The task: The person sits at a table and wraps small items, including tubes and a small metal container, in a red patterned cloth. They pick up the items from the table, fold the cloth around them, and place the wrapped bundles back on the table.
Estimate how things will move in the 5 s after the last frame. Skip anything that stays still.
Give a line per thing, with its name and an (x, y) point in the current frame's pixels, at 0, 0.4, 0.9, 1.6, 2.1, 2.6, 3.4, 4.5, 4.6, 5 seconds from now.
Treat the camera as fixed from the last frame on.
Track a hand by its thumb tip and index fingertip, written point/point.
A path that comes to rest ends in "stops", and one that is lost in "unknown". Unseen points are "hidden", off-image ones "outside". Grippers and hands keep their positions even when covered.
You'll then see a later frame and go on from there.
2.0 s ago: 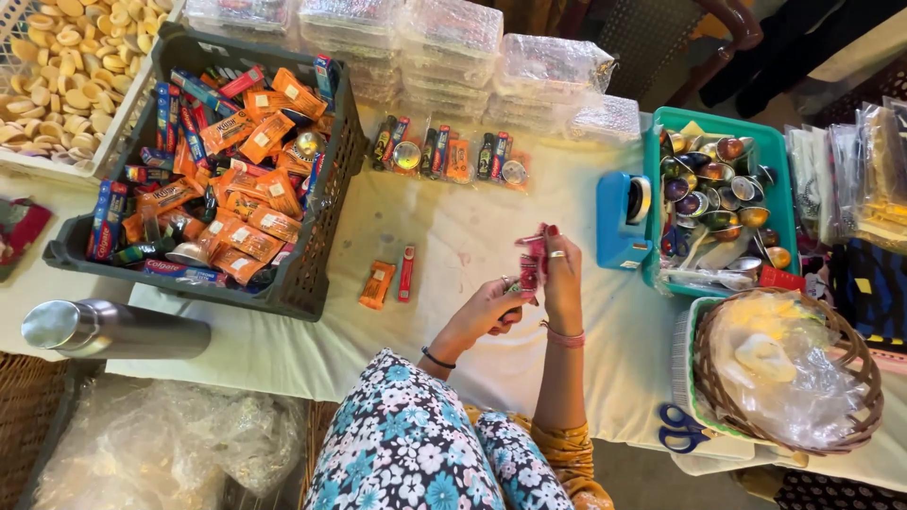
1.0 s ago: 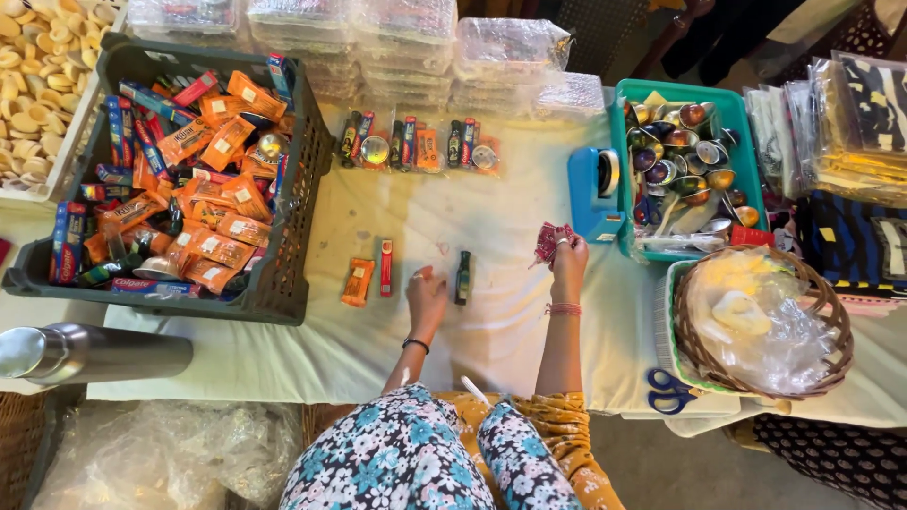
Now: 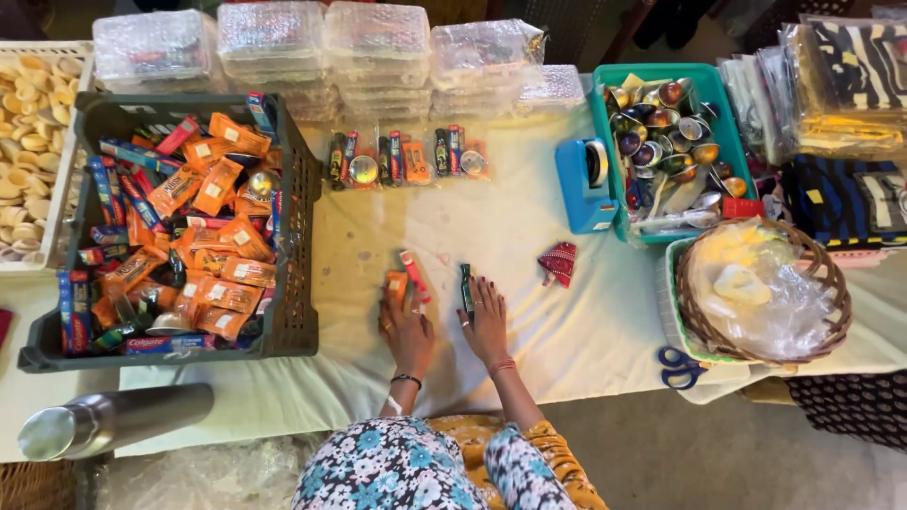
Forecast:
small dark green bottle: (466, 288) (464, 288) (464, 283) (473, 278) (473, 278) (473, 278) (473, 278) (473, 278) (473, 278) (494, 266)
small Colgate toothpaste box: (415, 276) (441, 278) (446, 279) (457, 280) stops
small orange packet: (397, 289) (423, 284) (427, 287) (430, 284) (436, 294) stops
small clear plastic bag: hidden hidden hidden hidden hidden (782, 309) (809, 314) (441, 224) (403, 233) (407, 243)
left hand: (424, 318)/(408, 284) (446, 321)/(437, 286) (460, 328)/(440, 284) (459, 329)/(426, 301) (435, 336)/(406, 307) (437, 344)/(419, 320) (437, 335)/(416, 311) (425, 232)/(437, 225) (410, 229)/(418, 221) (414, 239)/(422, 237)
right hand: (459, 311)/(474, 277) (460, 309)/(474, 277) (461, 306)/(473, 284) (487, 334)/(486, 307) (807, 305)/(831, 301) (807, 302)/(816, 294) (867, 341)/(879, 333) (488, 246)/(492, 242) (486, 259)/(486, 253) (491, 279)/(502, 269)

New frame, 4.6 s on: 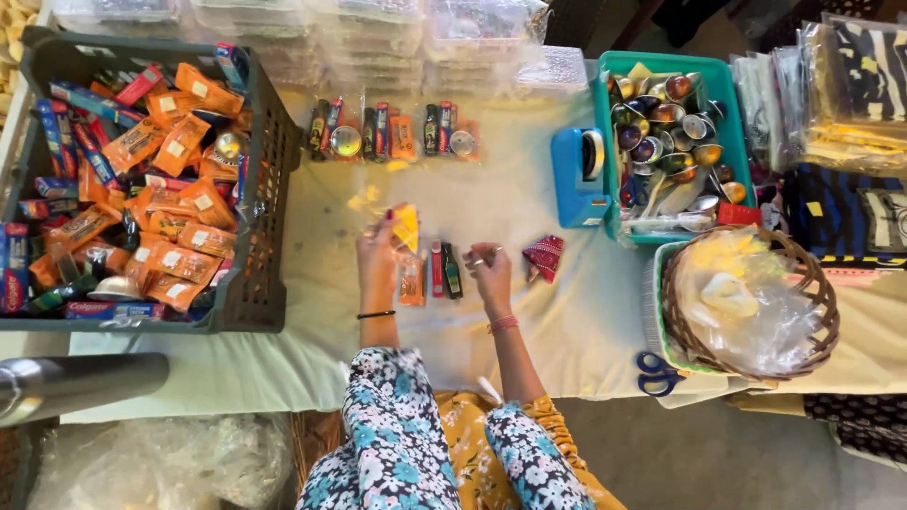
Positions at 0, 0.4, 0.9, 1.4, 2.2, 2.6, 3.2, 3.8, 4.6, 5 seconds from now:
small dark green bottle: (451, 271) (480, 262) (542, 221) (521, 229) (465, 262) (437, 290) (380, 273) (380, 266) (403, 260) (407, 260)
small Colgate toothpaste box: (437, 269) (437, 269) (437, 269) (437, 269) (437, 269) (437, 269) (437, 269) (476, 229) (516, 214) (509, 224)
small clear plastic bag: (388, 220) (392, 230) (429, 239) (432, 242) (458, 284) (451, 285) (408, 254) (410, 253) (432, 247) (421, 251)
left hand: (395, 215)/(405, 207) (400, 226)/(409, 225) (449, 250)/(446, 247) (452, 258)/(446, 255) (472, 298)/(480, 289) (471, 273)/(478, 253) (407, 245)/(409, 227) (405, 245)/(402, 225) (433, 252)/(428, 227) (433, 258)/(431, 232)
right hand: (474, 253)/(475, 247) (478, 274)/(490, 265) (551, 222)/(547, 210) (521, 240)/(563, 203) (491, 255)/(499, 240) (481, 249)/(465, 246) (471, 244)/(475, 240) (500, 249)/(493, 237) (566, 229)/(549, 229) (544, 234)/(544, 224)

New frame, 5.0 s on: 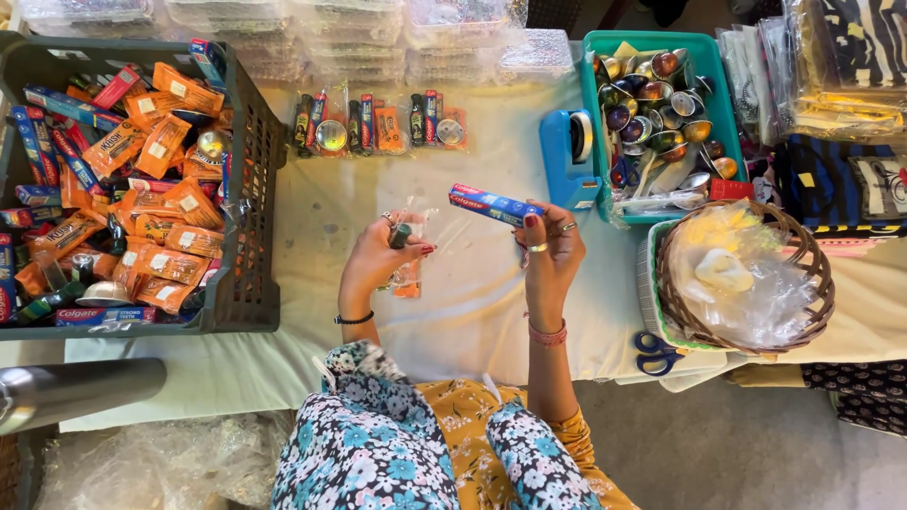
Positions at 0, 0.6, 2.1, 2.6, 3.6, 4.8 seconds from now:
small dark green bottle: (395, 249) (407, 253) (399, 260) (367, 259) (410, 266) (422, 275)
small Colgate toothpaste box: (496, 207) (472, 226) (416, 259) (382, 256) (424, 274) (437, 280)
small orange packet: (408, 280) (408, 280) hidden (409, 272) (493, 220) (466, 275)
small clear plastic bag: (411, 241) (418, 257) (427, 255) (396, 241) (439, 271) (448, 276)
left hand: (424, 247)/(420, 222) (435, 256)/(437, 236) (425, 235)/(436, 225) (380, 225)/(388, 213) (445, 265)/(453, 245) (452, 262)/(463, 249)
right hand: (533, 216)/(533, 206) (505, 227)/(509, 210) (490, 223)/(475, 222) (405, 320)/(400, 289) (514, 225)/(520, 211) (487, 257)/(479, 253)

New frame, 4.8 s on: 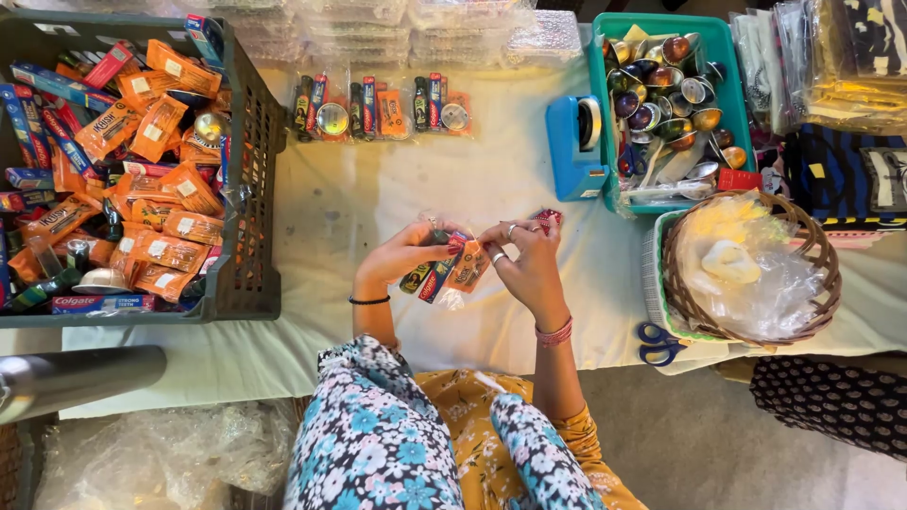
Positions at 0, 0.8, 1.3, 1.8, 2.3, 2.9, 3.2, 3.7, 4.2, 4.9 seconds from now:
small dark green bottle: (424, 264) (409, 246) (402, 241) (401, 238) (406, 241) (421, 244) (423, 238) (417, 253) (423, 264) (423, 263)
small Colgate toothpaste box: (441, 269) (429, 246) (421, 235) (419, 232) (425, 238) (442, 241) (441, 236) (431, 251) (439, 262) (435, 260)
small orange packet: (469, 265) (463, 247) (454, 235) (446, 236) (457, 240) (469, 249) (467, 247) (452, 257) (457, 267) (455, 267)
small clear plastic bag: (451, 265) (441, 237) (428, 226) (424, 225) (435, 232) (451, 241) (448, 236) (440, 248) (446, 258) (441, 257)
left hand: (455, 251)/(466, 237) (429, 227)/(444, 208) (414, 211)/(428, 189) (414, 210)/(424, 185) (423, 213)/(431, 191) (444, 225)/(453, 213) (432, 210)/(446, 206) (420, 218)/(430, 213) (418, 231)/(420, 226) (419, 239)/(411, 229)
right hand: (491, 247)/(483, 242) (486, 246)/(485, 222) (478, 256)/(475, 253) (469, 255)/(476, 249) (464, 251)/(478, 215) (484, 225)/(482, 218) (485, 222)/(480, 220) (468, 256)/(463, 250) (477, 263)/(473, 254) (475, 267)/(479, 255)

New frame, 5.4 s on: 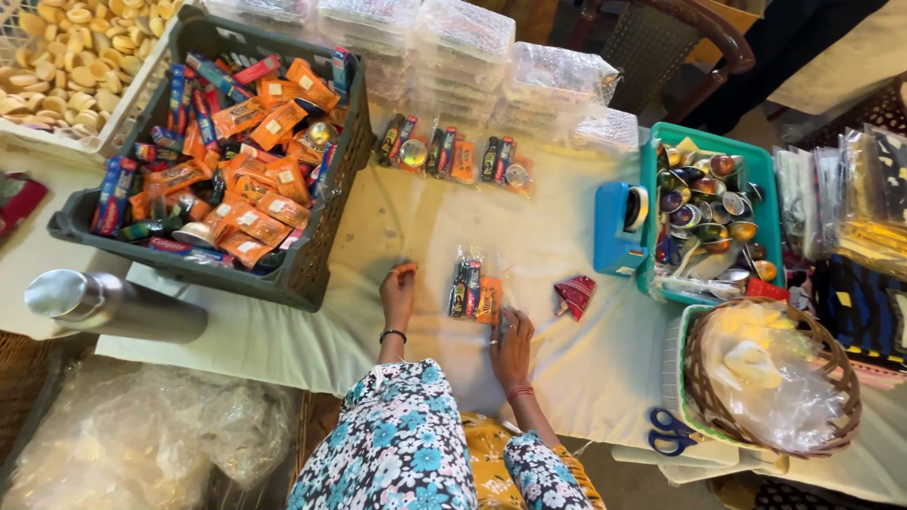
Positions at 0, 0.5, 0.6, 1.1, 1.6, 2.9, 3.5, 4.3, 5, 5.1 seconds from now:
small dark green bottle: (459, 288) (459, 288) (459, 288) (453, 276) (450, 280) (484, 197) (492, 168) (484, 148) stops
small Colgate toothpaste box: (473, 288) (473, 288) (473, 288) (468, 275) (465, 284) (499, 195) (506, 167) (499, 149) stops
small orange packet: (489, 299) (489, 299) (489, 299) (487, 292) (482, 291) (513, 202) (520, 176) (512, 161) stops
small clear plastic bag: (476, 285) (476, 285) (476, 285) (473, 277) (471, 280) (502, 190) (509, 163) (500, 147) stops
left hand: (410, 271)/(412, 265) (399, 298)/(402, 292) (399, 298)/(402, 292) (481, 314)/(477, 282) (451, 280)/(434, 269) (474, 205)/(475, 196) (478, 175)/(476, 164) (417, 273)/(418, 256) (225, 165)/(183, 143) (240, 185)/(195, 168)
right hand: (496, 328)/(505, 309) (492, 328)/(503, 311) (493, 329)/(504, 312) (494, 333)/(504, 310) (489, 291)/(505, 279) (533, 210)/(531, 197) (537, 192)/(538, 189) (521, 308)/(532, 288) (518, 322)/(528, 301) (516, 321)/(527, 300)

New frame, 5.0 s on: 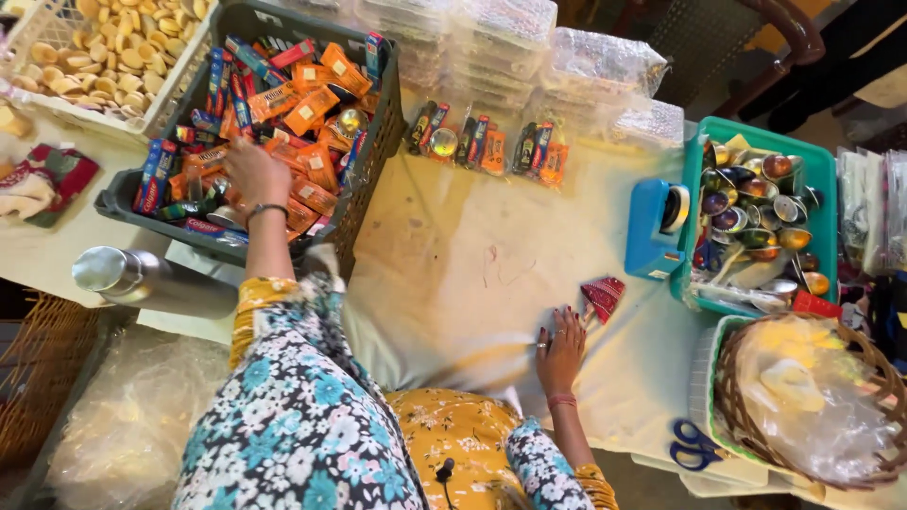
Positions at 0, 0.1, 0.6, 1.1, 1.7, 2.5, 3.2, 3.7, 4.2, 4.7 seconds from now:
small dark green bottle: hidden (235, 171) (236, 154) (227, 142) (286, 163) (274, 157) (264, 152) (353, 119) (326, 131) (338, 145)
small round metal container: (350, 122) (350, 122) (350, 122) (350, 122) (350, 122) (350, 122) (350, 122) (350, 133) (350, 144) (359, 156)
left hand: (271, 157)/(234, 135) (284, 176)/(244, 159) (250, 147)/(221, 125) (245, 132)/(227, 127) (314, 179)/(283, 176) (326, 180)/(303, 151) (278, 157)/(259, 152) (345, 132)/(355, 112) (341, 130)/(337, 146) (365, 155)/(361, 150)
right hand: (544, 330)/(557, 310) (543, 329)/(555, 309) (545, 330)/(557, 310) (541, 330)/(553, 311) (541, 333)/(553, 312) (541, 332)/(552, 312) (538, 331)/(550, 311) (541, 330)/(554, 310) (539, 333)/(552, 312) (495, 314)/(504, 299)

